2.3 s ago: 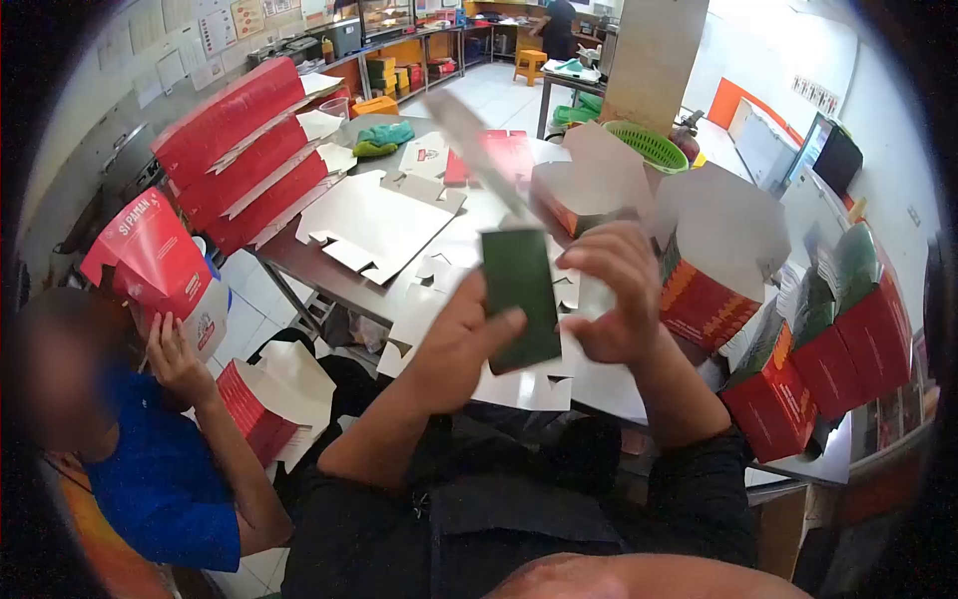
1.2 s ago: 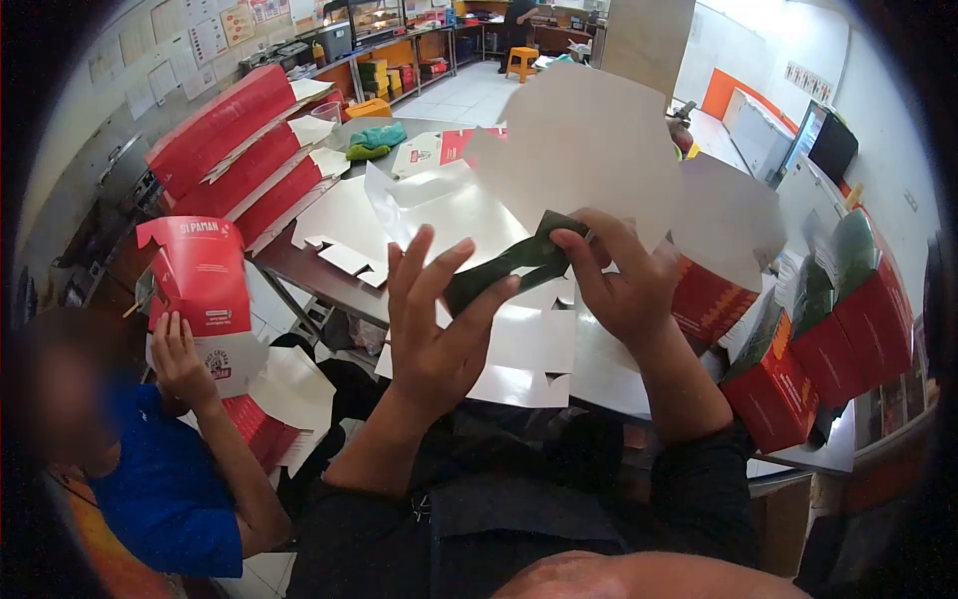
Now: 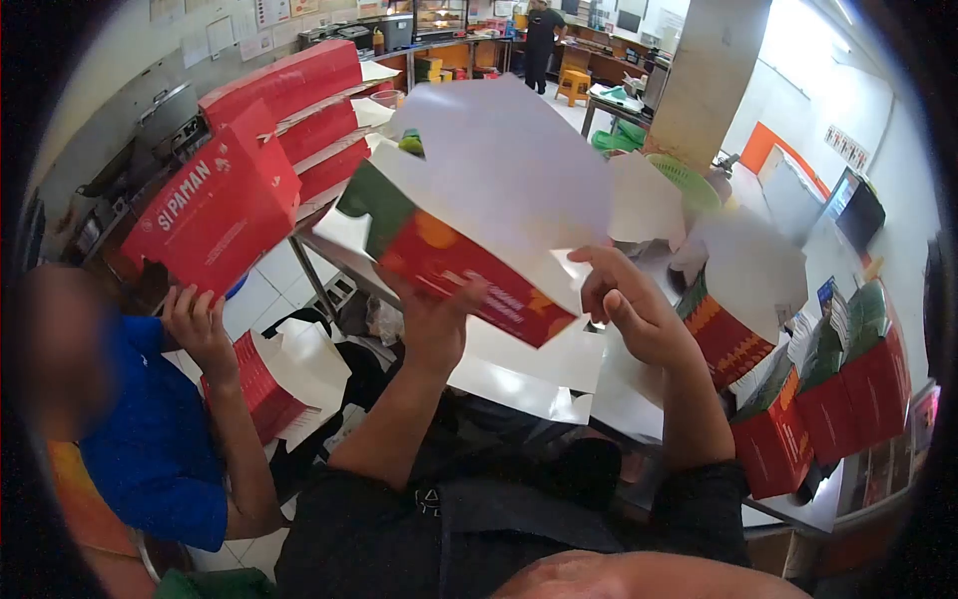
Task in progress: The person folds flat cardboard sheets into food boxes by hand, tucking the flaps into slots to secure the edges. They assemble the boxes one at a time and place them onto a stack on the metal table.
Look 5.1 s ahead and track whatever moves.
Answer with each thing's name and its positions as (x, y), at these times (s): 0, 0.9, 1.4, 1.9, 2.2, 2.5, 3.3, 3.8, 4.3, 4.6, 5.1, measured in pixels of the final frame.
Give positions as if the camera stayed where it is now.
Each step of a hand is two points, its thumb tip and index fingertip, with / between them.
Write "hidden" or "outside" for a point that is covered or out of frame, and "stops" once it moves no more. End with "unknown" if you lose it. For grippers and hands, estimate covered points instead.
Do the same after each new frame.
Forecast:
red and green cardboard food box: (472, 240) (624, 332) (623, 351) (630, 338) (555, 264) (553, 282) (545, 280) (532, 295) (517, 282) (534, 273) (567, 283)
left hand: (469, 287)/(434, 239) (581, 427)/(620, 327) (565, 454)/(620, 346) (579, 422)/(624, 304) (549, 353)/(538, 247) (544, 356)/(546, 275) (548, 328)/(569, 294) (559, 335)/(542, 304) (542, 316)/(529, 296) (536, 322)/(539, 293) (553, 340)/(560, 312)
right hand: (606, 292)/(575, 271) (641, 277)/(621, 247) (645, 275)/(662, 239) (674, 289)/(676, 262) (671, 413)/(639, 362) (641, 405)/(632, 363) (582, 342)/(578, 330) (570, 370)/(559, 347) (569, 320)/(590, 320) (569, 323)/(589, 323) (574, 335)/(586, 322)

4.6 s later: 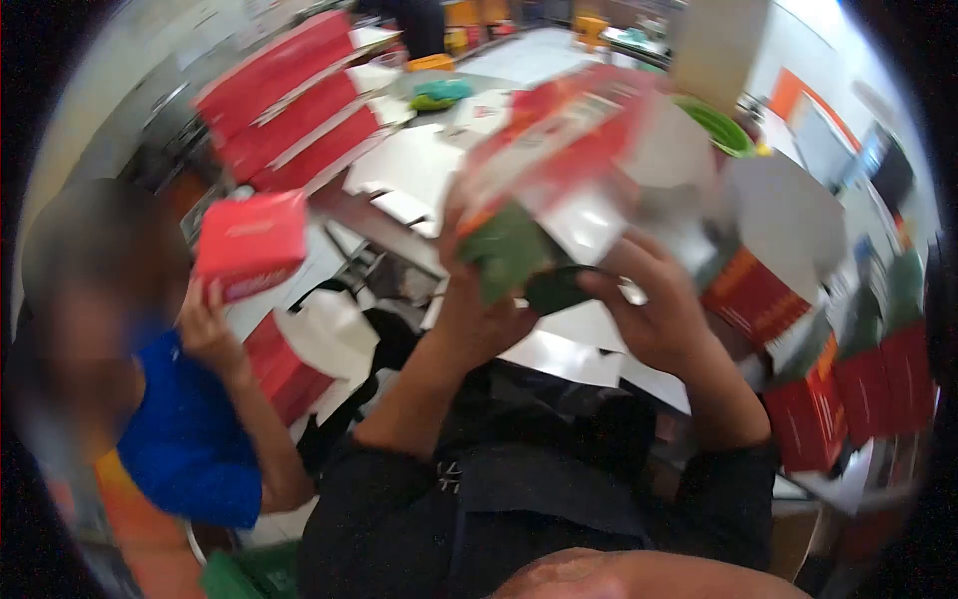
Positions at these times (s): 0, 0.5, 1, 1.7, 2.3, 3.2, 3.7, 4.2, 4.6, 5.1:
red and green cardboard food box: (542, 225) (580, 234) (610, 283) (612, 321) (632, 293) (649, 264) (639, 264) (623, 248) (615, 214) (746, 156)
left hand: (551, 278)/(549, 248) (569, 298)/(571, 268) (558, 356)/(598, 342) (558, 414)/(602, 357) (578, 368)/(603, 340) (601, 346)/(628, 330) (601, 342)/(637, 327) (592, 319)/(624, 306) (588, 295)/(614, 238) (701, 239)/(612, 89)
right hand: (585, 279)/(607, 279) (591, 293)/(604, 277) (634, 282)/(637, 263) (644, 288)/(663, 280) (628, 303)/(656, 295) (644, 288)/(627, 254) (646, 292)/(642, 285) (645, 264)/(647, 247) (638, 281)/(627, 223) (773, 252)/(780, 220)

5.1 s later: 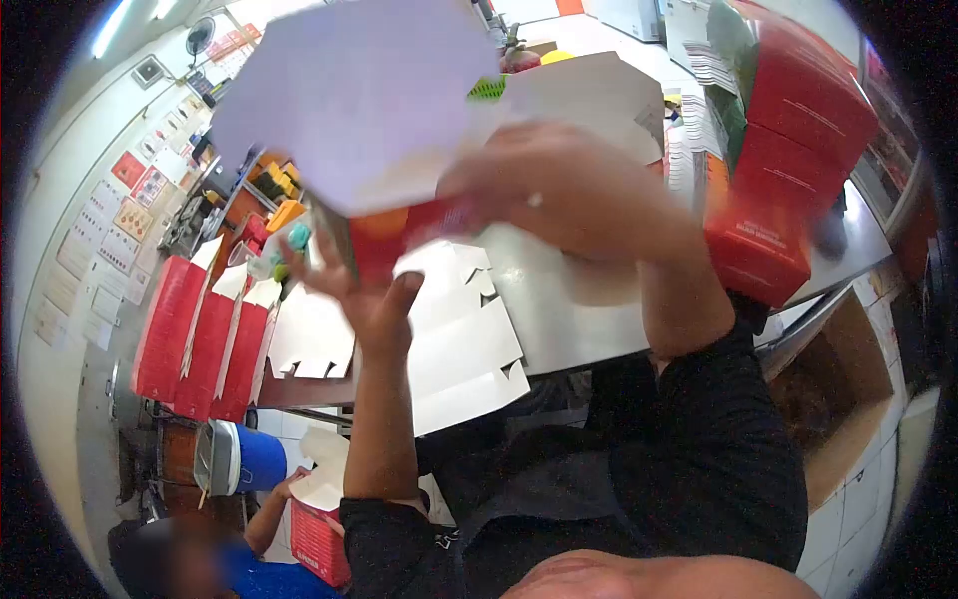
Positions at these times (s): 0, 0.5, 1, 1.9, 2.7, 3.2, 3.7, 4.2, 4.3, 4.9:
red and green cardboard food box: (392, 172) (479, 79) (507, 204) (503, 246) (486, 240) (522, 228) (506, 255) stops
stack of nested red and green boxes: (606, 240) (603, 227) (503, 311) (474, 342) (454, 330) (465, 332) (476, 334) stops
left hand: (414, 272)/(301, 221) (557, 226)/(542, 218) (537, 306)/(528, 280) (545, 332)/(543, 296) (538, 327)/(535, 295) (531, 324)/(536, 305) (532, 322)/(537, 309) (533, 321)/(539, 309) (534, 321)/(542, 307) (540, 322)/(543, 297)
right hand: (479, 214)/(458, 185) (596, 135)/(570, 82) (608, 184)/(599, 174) (578, 260)/(544, 222) (530, 259)/(524, 227) (554, 215)/(548, 181) (540, 274)/(536, 243) (544, 274)/(546, 243) (543, 273)/(545, 243) (544, 278)/(545, 251)

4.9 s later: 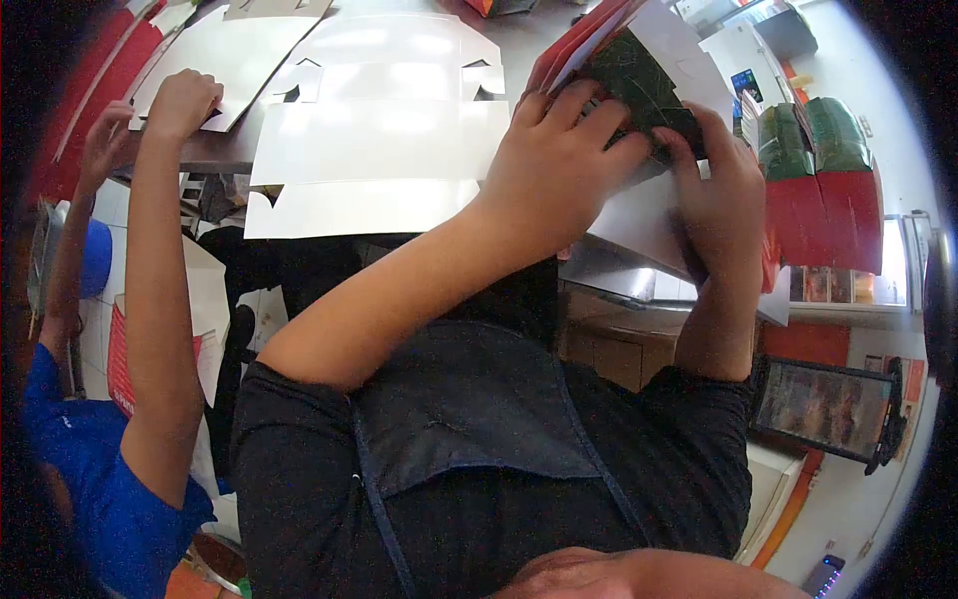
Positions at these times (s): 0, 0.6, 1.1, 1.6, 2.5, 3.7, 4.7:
red and green cardboard food box: (641, 75) (639, 79) (638, 73) (629, 60) (645, 83) (653, 100) (649, 92)
stack of nested red and green boxes: (596, 132) (598, 135) (609, 148) (605, 160) (620, 163) (639, 165) (632, 161)
left hand: (614, 163)/(638, 143) (611, 165)/(635, 145) (597, 166)/(622, 131) (587, 167)/(606, 129) (639, 173)/(630, 92) (632, 102)/(606, 58) (606, 99)/(589, 68)
right hand: (664, 129)/(680, 109) (658, 136)/(674, 117) (650, 71)/(652, 56) (603, 76)/(611, 67) (715, 72)/(706, 59) (731, 100)/(711, 88) (732, 108)/(701, 89)

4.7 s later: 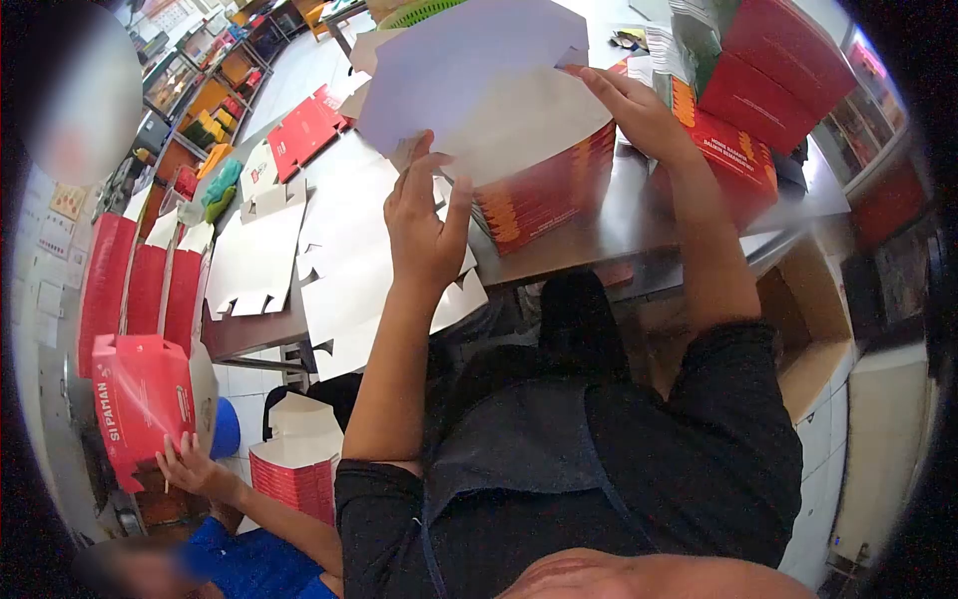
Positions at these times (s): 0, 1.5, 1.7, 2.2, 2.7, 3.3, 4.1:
red and green cardboard food box: (516, 127) (535, 76) stops
red and green cardboard food box: (356, 255) (367, 255) (369, 258) (386, 243) (390, 223) (396, 239) (398, 235)
stack of nested red and green boxes: (545, 192) (542, 138) stops
left hand: (463, 178)/(447, 159) (401, 304)/(403, 304) (410, 312)/(409, 308) (433, 294)/(424, 283) (461, 286)/(449, 257) (481, 291)/(472, 261) (464, 281)/(460, 269)
right hand: (587, 74)/(571, 74) (551, 170)/(555, 141) (517, 212)/(514, 189) (484, 276)/(486, 257) (480, 270)/(476, 241) (489, 282)/(474, 241) (496, 282)/(477, 246)

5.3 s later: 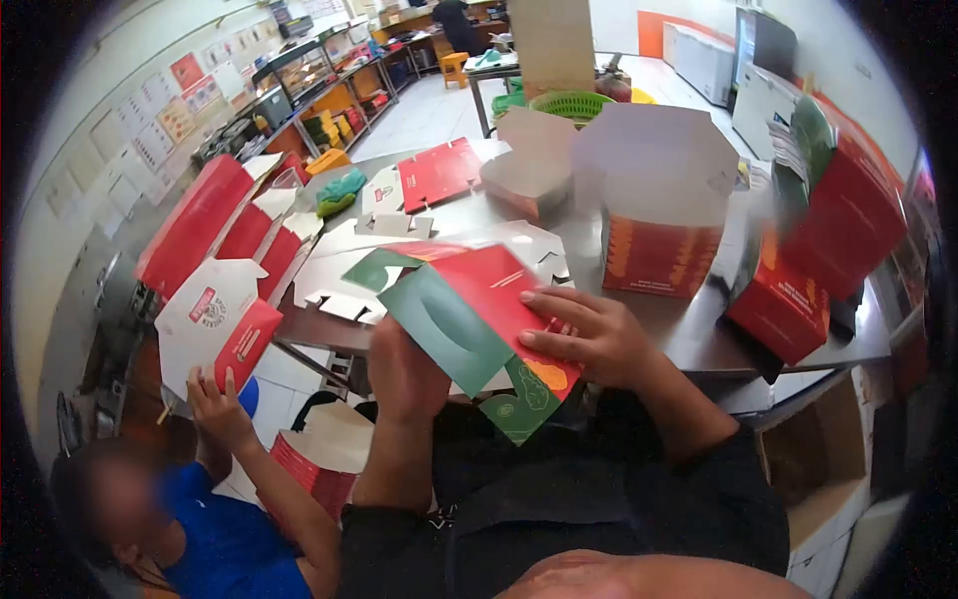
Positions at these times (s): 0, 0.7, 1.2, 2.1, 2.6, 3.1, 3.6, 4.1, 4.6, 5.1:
red and green cardboard food box: (479, 314) (490, 316) (483, 325) (495, 320) (489, 320) (487, 328) (502, 320) (490, 309) (529, 278) (514, 276)
left hand: (375, 317)/(423, 266) (514, 345)/(499, 300) (503, 343)/(475, 297) (504, 336)/(487, 298) (505, 338)/(485, 302) (525, 346)/(492, 306) (512, 373)/(507, 315) (474, 376)/(496, 321) (472, 355)/(430, 318) (484, 334)/(475, 318)
right hand: (548, 353)/(517, 333) (570, 386)/(570, 348) (570, 387)/(556, 360) (584, 395)/(567, 356) (575, 386)/(558, 355) (570, 376)/(554, 344) (555, 361)/(553, 335) (573, 346)/(566, 293) (556, 243)/(565, 216) (537, 269)/(553, 250)

